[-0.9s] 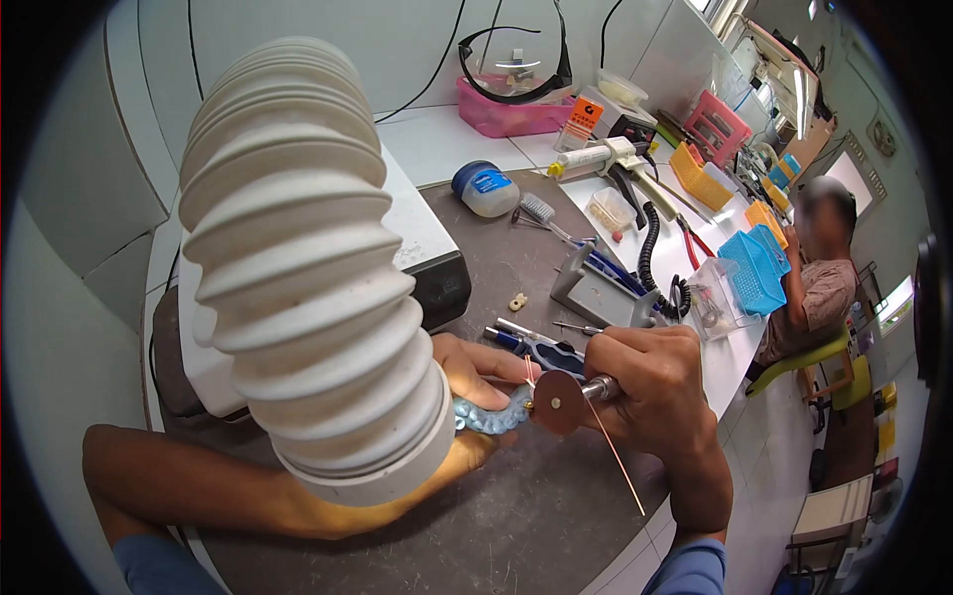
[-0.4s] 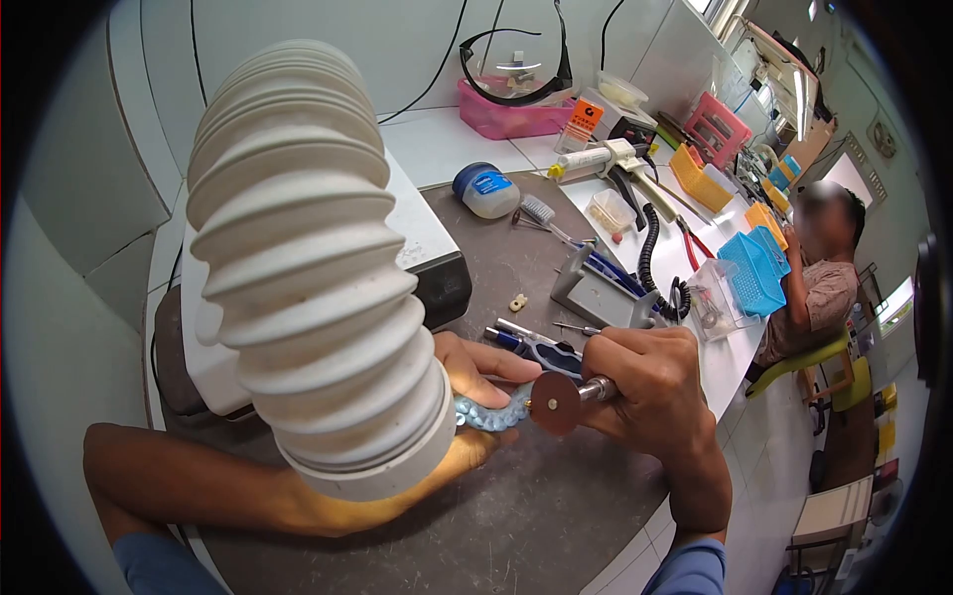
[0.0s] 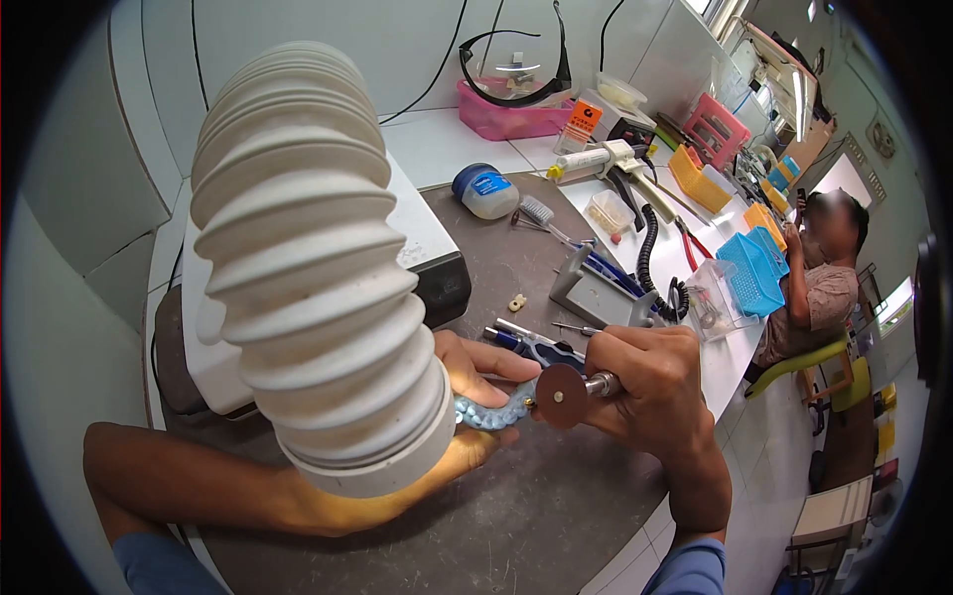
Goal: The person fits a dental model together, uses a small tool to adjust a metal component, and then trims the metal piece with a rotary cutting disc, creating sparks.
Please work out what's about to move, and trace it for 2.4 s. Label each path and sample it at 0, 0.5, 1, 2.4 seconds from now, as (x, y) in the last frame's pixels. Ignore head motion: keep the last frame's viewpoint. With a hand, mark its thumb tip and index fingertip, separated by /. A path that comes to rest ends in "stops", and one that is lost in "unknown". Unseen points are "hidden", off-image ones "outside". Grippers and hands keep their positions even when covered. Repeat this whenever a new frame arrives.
rotary handpiece with brown cutting disc: (594, 387) (610, 381) (614, 380) (594, 392)
left hand: (513, 434)/(532, 395) (510, 425)/(489, 375) (501, 432)/(487, 380) (498, 436)/(520, 386)

